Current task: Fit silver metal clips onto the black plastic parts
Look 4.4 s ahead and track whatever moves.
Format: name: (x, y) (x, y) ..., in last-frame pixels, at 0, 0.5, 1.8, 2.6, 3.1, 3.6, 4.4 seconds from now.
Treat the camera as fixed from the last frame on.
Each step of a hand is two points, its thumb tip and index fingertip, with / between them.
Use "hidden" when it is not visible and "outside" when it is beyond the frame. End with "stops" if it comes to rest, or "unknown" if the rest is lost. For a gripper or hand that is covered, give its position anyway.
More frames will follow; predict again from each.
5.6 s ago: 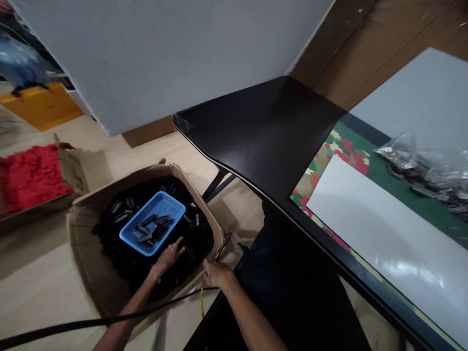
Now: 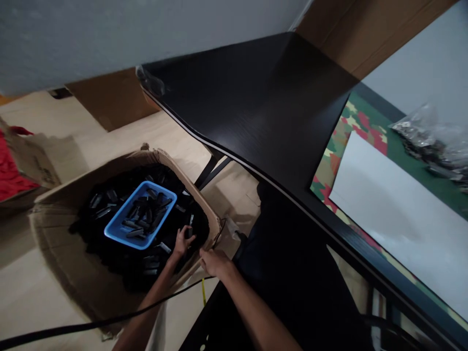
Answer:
handful of black plastic parts: (188, 233) (135, 214) hidden hidden hidden hidden hidden
handful of black plastic parts: hidden hidden (199, 232) (192, 236) (137, 218) (138, 226) hidden
left hand: (194, 233)/(192, 229) (145, 213)/(139, 202) (205, 233)/(200, 229) (197, 234)/(194, 232) (145, 215)/(141, 211) (147, 224)/(137, 221) (194, 245)/(186, 238)

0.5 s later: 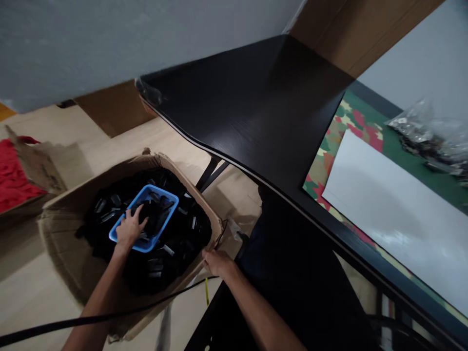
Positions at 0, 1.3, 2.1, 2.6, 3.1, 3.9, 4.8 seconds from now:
handful of black plastic parts: hidden (202, 233) (195, 237) (141, 221) (142, 229) hidden hidden
left hand: (148, 215)/(143, 205) (208, 234)/(203, 231) (200, 235)/(197, 234) (149, 217)/(145, 213) (150, 227)/(141, 223) (198, 246)/(190, 240) unknown

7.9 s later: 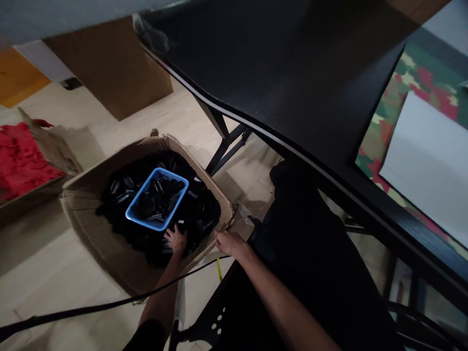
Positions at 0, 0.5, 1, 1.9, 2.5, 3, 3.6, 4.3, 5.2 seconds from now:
left hand: (184, 230)/(175, 225) (185, 232)/(178, 225) (186, 223)/(180, 219) (191, 222)/(187, 220) (195, 221)/(193, 218) (201, 217)/(197, 214) (195, 220)/(192, 217) (194, 224)/(191, 221) (191, 228)/(186, 224)

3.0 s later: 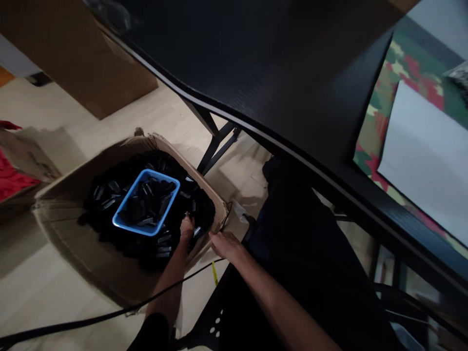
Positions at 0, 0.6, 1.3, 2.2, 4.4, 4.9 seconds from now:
left hand: (195, 218)/(191, 215) (189, 221)/(186, 218) (189, 226)/(185, 222) (185, 229)/(180, 225) unknown

